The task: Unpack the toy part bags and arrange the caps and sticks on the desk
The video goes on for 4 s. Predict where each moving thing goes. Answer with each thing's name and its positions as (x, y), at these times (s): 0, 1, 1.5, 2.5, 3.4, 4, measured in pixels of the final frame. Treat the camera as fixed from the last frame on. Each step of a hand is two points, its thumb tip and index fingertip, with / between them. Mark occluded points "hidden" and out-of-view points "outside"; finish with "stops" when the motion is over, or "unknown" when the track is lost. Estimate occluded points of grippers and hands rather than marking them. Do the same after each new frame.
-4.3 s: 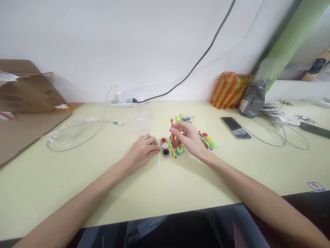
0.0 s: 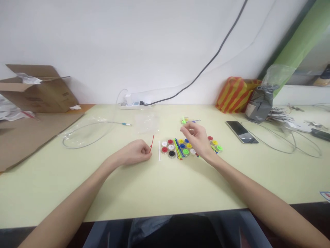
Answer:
red plastic stick: (152, 145) (154, 151) (156, 148) (157, 150) (158, 150) (159, 151)
left hand: (150, 156)/(141, 155) (157, 151)/(148, 154) (157, 146)/(150, 154) (161, 147)/(161, 149) (162, 146)/(155, 153) (162, 146)/(158, 151)

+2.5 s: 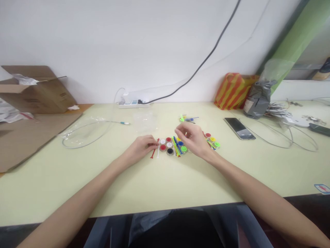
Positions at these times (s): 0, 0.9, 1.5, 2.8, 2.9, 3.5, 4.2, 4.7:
blue plastic stick: (193, 118) (193, 118) (193, 118) (193, 118) (193, 118) (193, 118) (190, 117) (200, 105)
blue round cap: (191, 120) (191, 120) (191, 120) (191, 120) (191, 120) (191, 120) (190, 119) (183, 126)
left hand: (158, 146)/(159, 148) (160, 144)/(153, 152) (160, 144)/(156, 150) (161, 146)/(158, 150) (161, 147)/(159, 151) (157, 142)/(154, 149) (153, 136)/(151, 141) (152, 125)/(153, 124)
right hand: (177, 131)/(178, 136) (179, 129)/(180, 135) (181, 130)/(181, 134) (181, 130)/(182, 135) (182, 129)/(182, 134) (199, 113)/(197, 111) (193, 118)/(192, 118) (199, 109)/(198, 109)

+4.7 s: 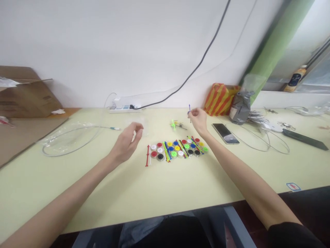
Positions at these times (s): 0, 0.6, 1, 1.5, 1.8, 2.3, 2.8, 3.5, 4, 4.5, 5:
blue plastic stick: (190, 112) (159, 141) (160, 146) (165, 139) (167, 138) (167, 139) (167, 139) (166, 140) stops
blue round cap: (174, 131) (158, 145) (149, 144) (147, 141) (145, 143) (148, 143) (151, 150) (153, 159) stops
left hand: (143, 131)/(144, 130) (160, 149)/(160, 144) (152, 144)/(154, 146) (150, 144)/(149, 141) (148, 145)/(145, 143) (149, 145)/(153, 142) (154, 155)/(157, 152) (154, 163)/(160, 162) (153, 163)/(158, 161) (153, 162)/(155, 162) (156, 162)/(150, 162)
right hand: (189, 115)/(188, 115) (160, 144)/(164, 147) (162, 147)/(166, 148) (165, 135)/(169, 137) (166, 133)/(170, 136) (166, 134)/(170, 136) (166, 134)/(170, 136) (165, 135)/(170, 137) stops

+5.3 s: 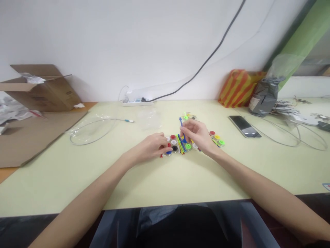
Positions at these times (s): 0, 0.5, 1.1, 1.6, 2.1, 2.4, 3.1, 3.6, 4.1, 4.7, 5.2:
blue plastic stick: (183, 130) (171, 137) (160, 126) (155, 124) (158, 125) (158, 128) (154, 144) (160, 145) (160, 146) stops
green round cap: (186, 118) (186, 118) (186, 118) (186, 118) (186, 118) (186, 118) (186, 118) (186, 118) (186, 118) (186, 118) (178, 125)
left hand: (172, 150)/(164, 155) (165, 132)/(167, 142) (161, 131)/(161, 133) (159, 129)/(160, 127) (160, 126)/(160, 130) (160, 130)/(157, 132) (162, 142)/(152, 145) (169, 141)/(156, 147) (168, 141)/(155, 149) (163, 137)/(154, 147) (163, 135)/(154, 145)
right hand: (180, 128)/(183, 130) (171, 139)/(171, 138) (185, 124)/(185, 117) (184, 131)/(181, 132) (184, 131)/(180, 134) (185, 132)/(180, 134) (177, 141)/(169, 142) (178, 137)/(173, 139) (179, 136)/(174, 139) (208, 113)/(208, 104) (187, 115)/(188, 116)

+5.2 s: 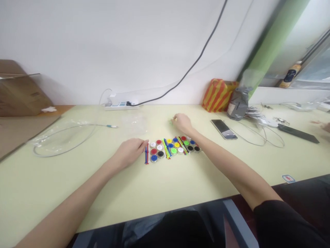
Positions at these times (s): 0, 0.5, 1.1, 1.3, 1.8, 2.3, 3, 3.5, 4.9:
green plastic stick: (174, 120) (154, 138) (167, 145) (174, 134) (173, 137) (169, 140) (165, 140) (164, 139) (162, 148)
green round cap: (163, 131) (153, 141) (147, 136) (144, 136) (141, 145) (141, 146) hidden hidden hidden
left hand: (149, 142)/(139, 153) (154, 142)/(156, 139) (149, 138)/(148, 138) (147, 138)/(145, 134) (144, 147)/(143, 145) (143, 149)/(141, 147) (152, 145)/(146, 150) (152, 146)/(148, 152) (164, 165)/(164, 131)
right hand: (174, 121)/(175, 121) (152, 141)/(156, 138) (164, 134)/(168, 140) (171, 125)/(176, 131) (171, 127)/(174, 132) (167, 130)/(171, 137) (163, 136)/(166, 142) (161, 139)/(162, 141) (160, 143)/(161, 147)

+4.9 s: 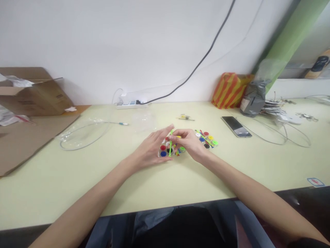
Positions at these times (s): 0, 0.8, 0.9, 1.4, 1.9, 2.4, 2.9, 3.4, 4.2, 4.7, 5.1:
green plastic stick: (171, 143) (170, 147) (170, 147) (162, 140) (155, 146) (157, 147) (157, 149) (157, 149) hidden hidden hidden
black stick with round cap: (187, 118) (187, 118) (187, 118) (187, 118) (187, 118) (187, 118) (187, 118) (184, 117) (171, 136) (170, 140) (172, 142)
left hand: (173, 160)/(173, 127) (174, 161)/(176, 128) (173, 160)/(176, 127) (167, 153)/(169, 123) (159, 159)/(164, 131) (159, 163)/(165, 135) (156, 142)/(159, 131) (156, 136)/(163, 130) (170, 144)/(171, 135) (172, 147)/(172, 145) (174, 148)/(174, 146)
right hand: (169, 138)/(170, 142) (169, 137)/(167, 138) (169, 137)/(167, 137) (168, 136)/(167, 135) (179, 124)/(178, 127) (177, 125)/(177, 127) (193, 111)/(192, 108) (183, 120)/(183, 119) (171, 141)/(168, 137) (169, 141)/(173, 140) (174, 140)/(175, 140)

